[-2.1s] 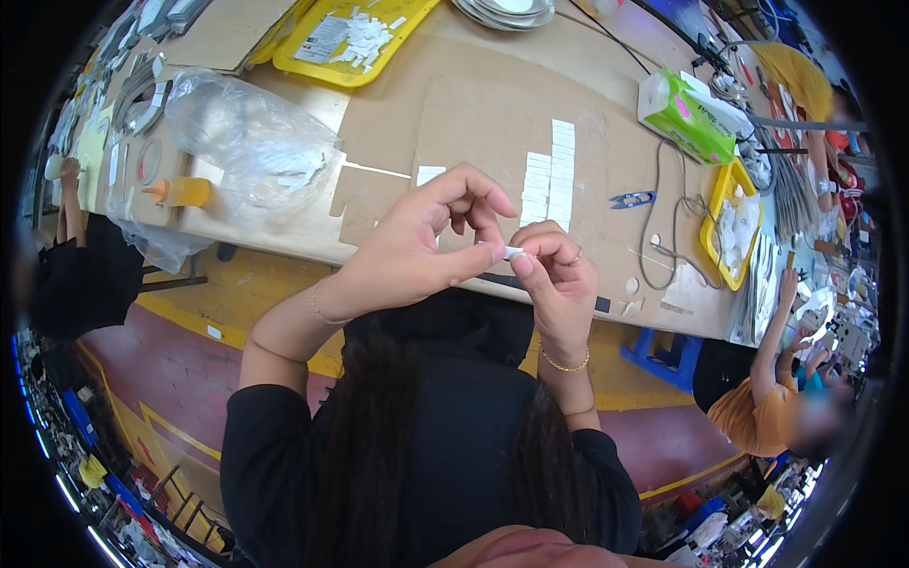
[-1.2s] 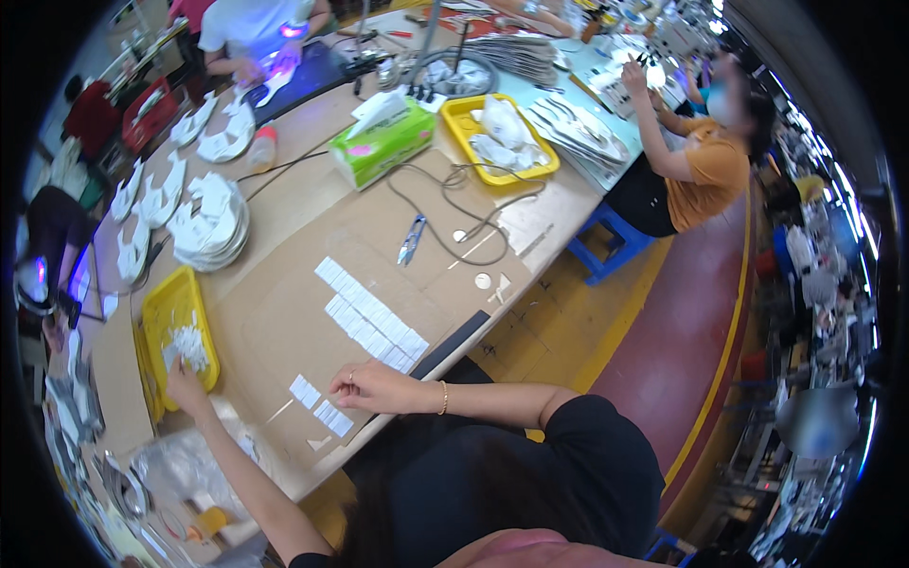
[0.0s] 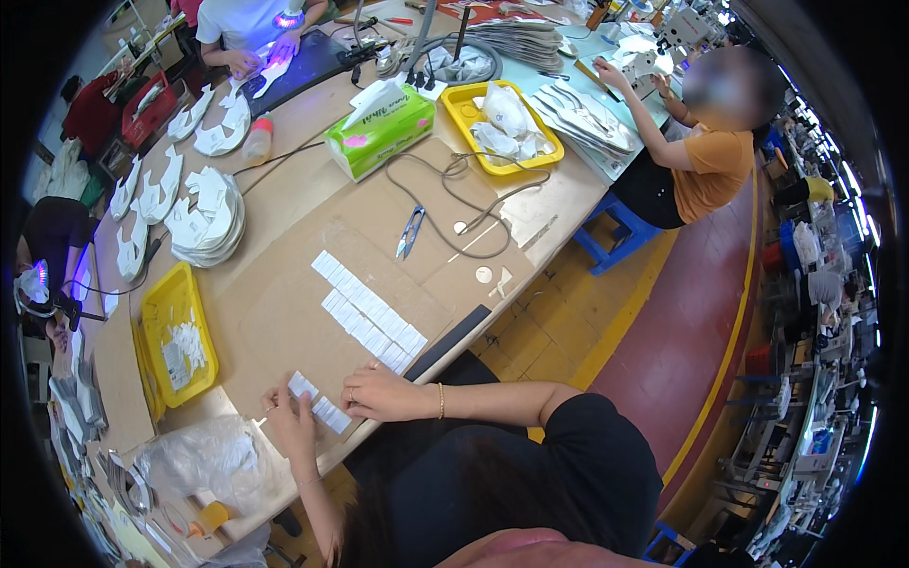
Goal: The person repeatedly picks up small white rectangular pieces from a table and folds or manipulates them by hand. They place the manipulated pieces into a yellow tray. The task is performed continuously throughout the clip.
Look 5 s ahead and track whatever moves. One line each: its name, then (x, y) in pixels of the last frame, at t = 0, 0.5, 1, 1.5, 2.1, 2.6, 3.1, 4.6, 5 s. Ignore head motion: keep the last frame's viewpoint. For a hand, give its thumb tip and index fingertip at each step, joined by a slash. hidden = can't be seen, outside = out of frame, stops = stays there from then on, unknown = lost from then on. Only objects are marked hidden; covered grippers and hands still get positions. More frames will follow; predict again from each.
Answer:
small white rectangular piece: (295, 378) (295, 378) (295, 378) (295, 378) (295, 378) (299, 376) (280, 376) (330, 429) (331, 443)
left hand: (305, 397)/(288, 379) (310, 393)/(296, 381) (302, 381)/(293, 379) (301, 374)/(296, 378) (301, 377)/(295, 377) (299, 375)/(296, 378) (279, 376)/(278, 379) (341, 418)/(311, 394) (348, 439)/(328, 426)
right hand: (353, 414)/(352, 408) (353, 415)/(351, 408) (354, 412)/(352, 405) (357, 410)/(356, 402) (358, 408)/(355, 401) (359, 407)/(355, 400) (354, 403)/(352, 396) (362, 416)/(357, 402) (365, 437)/(358, 419)

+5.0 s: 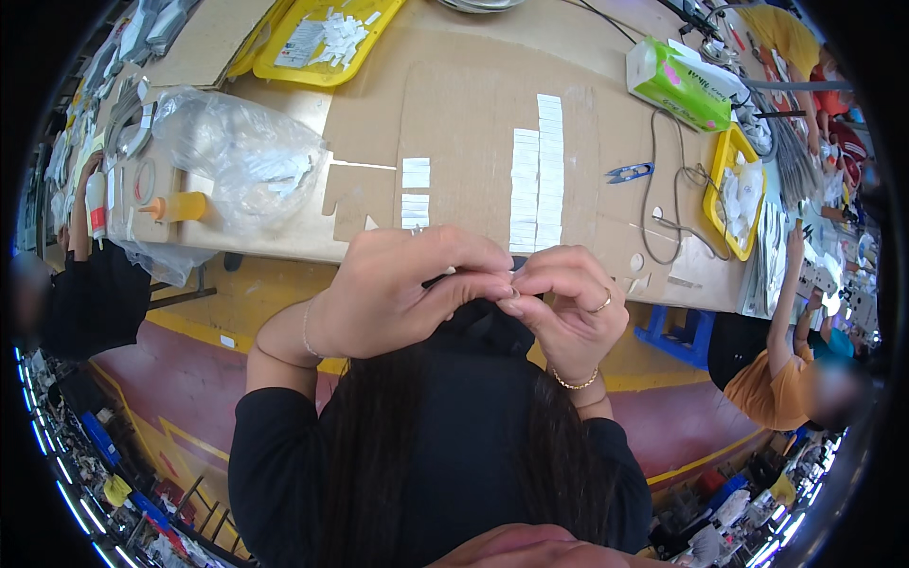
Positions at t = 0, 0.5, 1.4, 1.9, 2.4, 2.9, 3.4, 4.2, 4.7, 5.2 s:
small white rectangular piece: (511, 290) (511, 300) (511, 319) (504, 291) (494, 275) (321, 53) hidden hidden hidden hidden
small white rectangular piece: (416, 162) (416, 162) (416, 162) (416, 162) (416, 162) (416, 162) (416, 162) (456, 186) (479, 249) (483, 284)
left hand: (489, 288)/(498, 259) (484, 323)/(505, 315) (491, 340)/(502, 302) (490, 287)/(478, 284) (476, 270)/(469, 263) (339, 39)/(329, 42) (413, 165)/(409, 160) (443, 183)/(445, 178) (462, 248)/(468, 232) (467, 287)/(480, 273)
right hand: (494, 298)/(517, 279) (485, 333)/(517, 309) (486, 325)/(521, 309) (504, 339)/(515, 281) (500, 285)/(503, 283) (517, 250)/(492, 238) (461, 241)/(463, 227) (477, 220)/(473, 214) (477, 259)/(479, 248) (469, 297)/(493, 278)

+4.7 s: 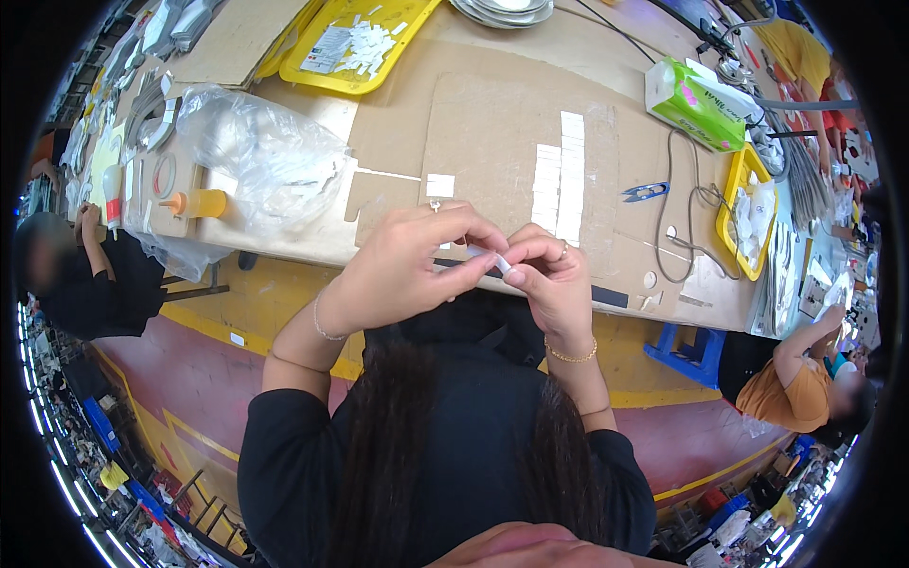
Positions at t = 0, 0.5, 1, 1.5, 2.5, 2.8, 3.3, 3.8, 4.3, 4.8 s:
small white rectangular piece: (501, 263) (505, 296) hidden hidden (497, 281) (503, 284) hidden hidden hidden hidden
left hand: (486, 261)/(492, 246) (490, 299)/(504, 287) (482, 325)/(520, 322) (481, 336)/(524, 333) (485, 282)/(495, 247) (483, 282)/(498, 249) (355, 50)/(353, 41) (373, 82)/(376, 71) (420, 181)/(413, 177) (410, 169)/(401, 170)
right hand: (499, 273)/(501, 261) (491, 309)/(515, 291) (492, 335)/(518, 318) (491, 341)/(517, 323) (498, 302)/(510, 288) (500, 291)/(509, 283) (503, 263)/(507, 246) (487, 259)/(489, 247) (456, 272)/(463, 256) (445, 264)/(456, 248)

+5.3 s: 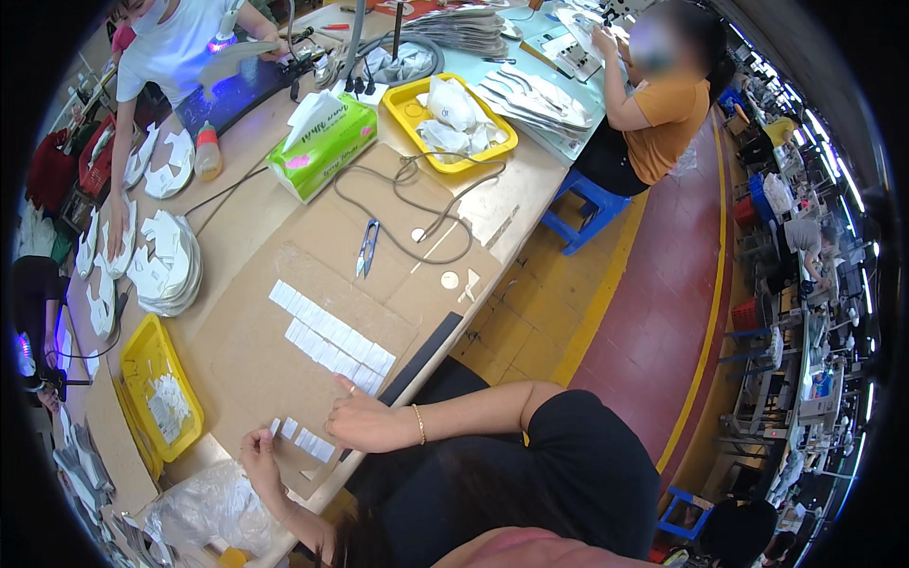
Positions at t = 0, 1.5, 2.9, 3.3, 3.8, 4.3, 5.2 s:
small white rectangular piece: (274, 427) (299, 437) (317, 487) (324, 492) (325, 490) (302, 474) hidden
left hand: (265, 429)/(268, 434) (300, 441)/(293, 432) (333, 484)/(317, 475) (342, 490)/(320, 485) (340, 488)/(320, 483) (311, 463)/(298, 447) (294, 424)/(284, 421)
right hand: (344, 443)/(344, 433) (333, 429)/(331, 423) (348, 478)/(340, 467) (355, 485)/(345, 476) (360, 487)/(348, 473) (359, 468)/(342, 449) (363, 443)/(351, 430)

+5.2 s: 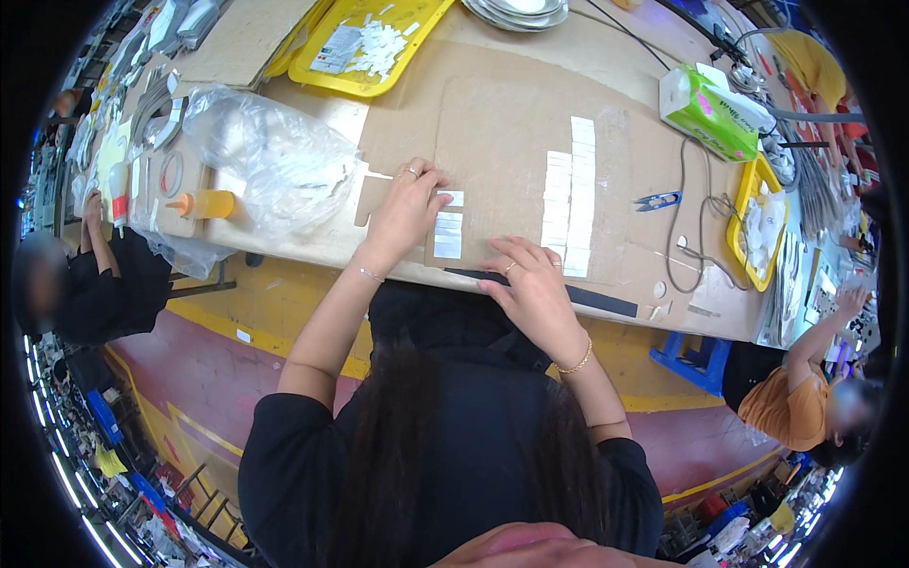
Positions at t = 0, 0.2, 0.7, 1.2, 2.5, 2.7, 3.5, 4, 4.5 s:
small white rectangular piece: (452, 195) (452, 195) (452, 194) (509, 250) (534, 344) (536, 344) (532, 295) (434, 92) hidden
left hand: (446, 197)/(443, 184) (444, 195)/(440, 187) (444, 194)/(438, 190) (492, 244)/(486, 218) (508, 345)/(521, 337) (513, 344)/(529, 336) (514, 296)/(514, 253) (414, 107)/(409, 86) (397, 91)/(388, 70)
right hand: (486, 285)/(492, 266) (482, 286)/(487, 265) (481, 280)/(485, 259) (527, 252)/(515, 250) (519, 351)/(539, 344) (520, 348)/(542, 345) (557, 290)/(541, 281) (518, 265)/(511, 263) (484, 264)/(487, 253)

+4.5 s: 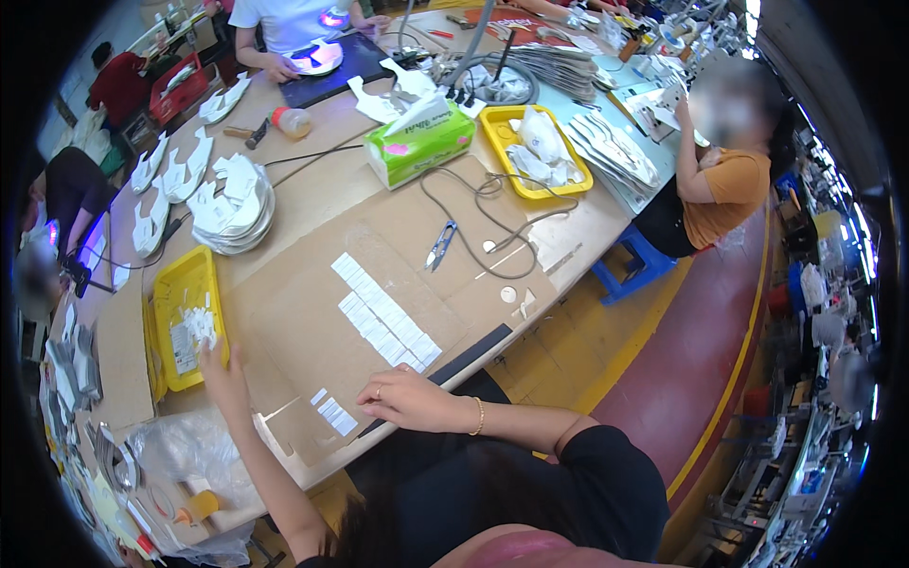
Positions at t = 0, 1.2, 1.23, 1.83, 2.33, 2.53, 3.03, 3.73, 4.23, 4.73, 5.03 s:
small white rectangular piece: (318, 396) (318, 396) (318, 396) (318, 396) (320, 390) (320, 390) (296, 392) (341, 414) (353, 443) (356, 463) (357, 467)
left hand: (236, 350)/(220, 340) (311, 398)/(304, 401) (311, 397)/(304, 399) (309, 394)/(307, 390) (322, 393)/(315, 392) (321, 394)/(315, 394) (298, 394)/(296, 393) (346, 415)/(324, 394) (368, 444)/(338, 415) (377, 463)/(345, 437) (379, 466)/(348, 443)
right hand: (369, 415)/(366, 406) (378, 423)/(372, 409) (378, 422)/(372, 408) (385, 416)/(376, 404) (385, 415)/(377, 403) (384, 414)/(377, 403) (377, 412)/(364, 393) (372, 396)/(365, 400) (389, 442)/(379, 429) (388, 460)/(390, 442) (389, 465)/(387, 451)

